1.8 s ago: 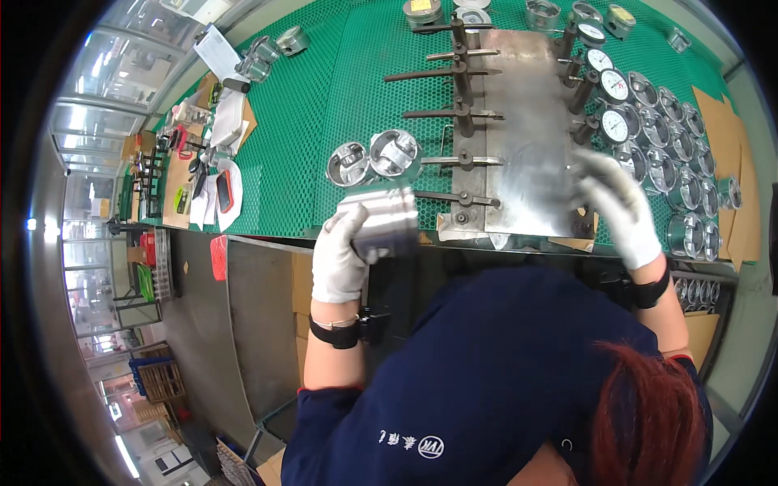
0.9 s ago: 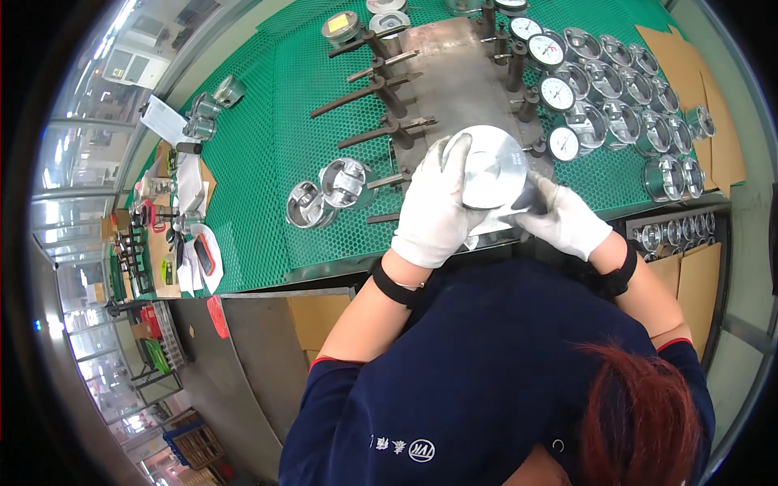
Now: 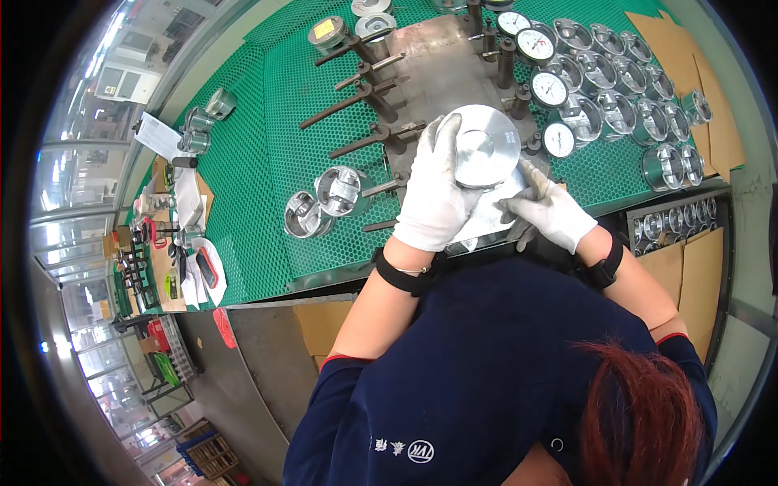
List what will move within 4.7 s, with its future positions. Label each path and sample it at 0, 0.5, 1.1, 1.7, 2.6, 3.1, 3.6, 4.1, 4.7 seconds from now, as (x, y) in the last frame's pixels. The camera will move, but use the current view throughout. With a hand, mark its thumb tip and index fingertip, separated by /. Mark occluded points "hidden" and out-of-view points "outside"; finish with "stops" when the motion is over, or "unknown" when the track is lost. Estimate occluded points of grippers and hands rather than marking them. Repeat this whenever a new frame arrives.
silver metal piston: (481, 148) (481, 148) (480, 150) (481, 149) (651, 173) (632, 170) (640, 167) stops
silver metal piston: (305, 215) (305, 215) (305, 215) (305, 215) (303, 215) (302, 215) (360, 242) (485, 182) (480, 153)
left hand: (482, 181)/(459, 116) (477, 181)/(459, 116) (480, 182)/(457, 118) (480, 180)/(453, 118) (316, 185)/(297, 167) (328, 212)/(317, 212) (332, 233)/(345, 227) (472, 227)/(456, 164) (488, 188)/(462, 120)
right hand: (505, 205)/(517, 164) (502, 204)/(518, 163) (509, 208)/(515, 164) (507, 208)/(515, 164) (665, 187)/(654, 175) (647, 174)/(646, 173) (567, 184)/(553, 152) (494, 220)/(481, 137) (511, 219)/(514, 167)

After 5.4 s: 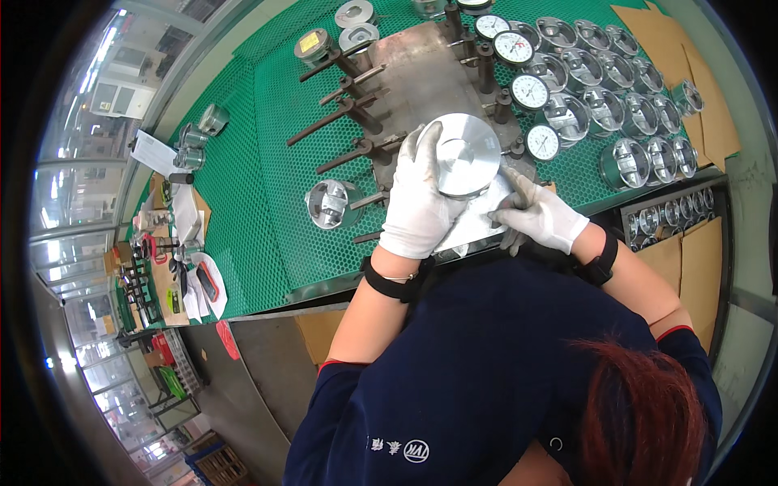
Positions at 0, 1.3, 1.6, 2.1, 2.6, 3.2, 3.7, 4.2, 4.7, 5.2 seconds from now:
silver metal piston: (462, 157) (586, 170) stops
silver metal piston: (328, 203) (323, 212) (316, 261) (477, 196) (473, 173) (464, 162) (462, 157) (462, 157) (542, 242) (663, 285)
left hand: (471, 187)/(439, 124) (350, 211)/(336, 205) (289, 238)/(301, 242) (432, 215)/(417, 183) (480, 202)/(447, 141) (469, 192)/(431, 134) (469, 188)/(430, 130) (468, 187)/(428, 130) (496, 247)/(506, 197) (656, 464)/(685, 440)
right hand: (496, 219)/(501, 170) (596, 178)/(601, 170) (605, 180)/(608, 152) (488, 239)/(483, 144) (506, 231)/(504, 180) (499, 223)/(502, 172) (497, 219)/(503, 167) (496, 217)/(503, 166) (557, 246)/(569, 178) (669, 299)/(661, 298)

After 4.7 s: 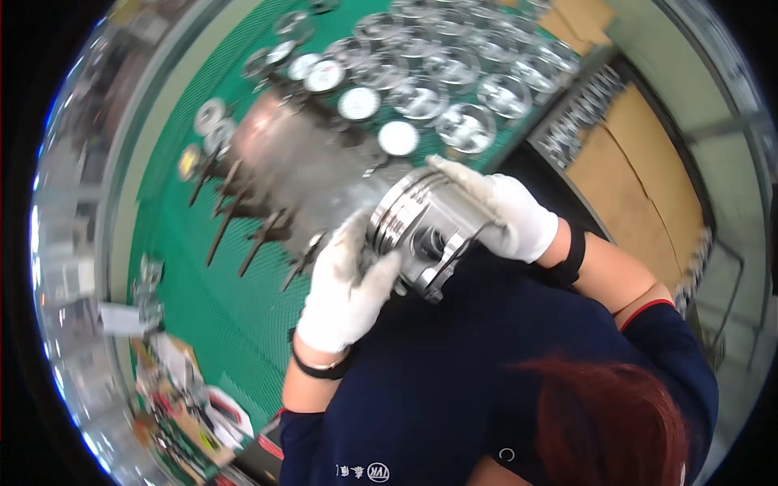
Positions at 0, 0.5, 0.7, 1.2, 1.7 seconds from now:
silver metal piston: (429, 231) (611, 182) (613, 181) (601, 217) hidden
left hand: (394, 259)/(383, 210) (676, 377)/(697, 333) (739, 313)/(732, 293) (483, 161)/(463, 138) (431, 123)/(419, 117)
right hand: (462, 220)/(433, 155) (624, 189)/(616, 193) (620, 183)/(613, 188) (606, 223)/(606, 230) (601, 134)/(599, 114)

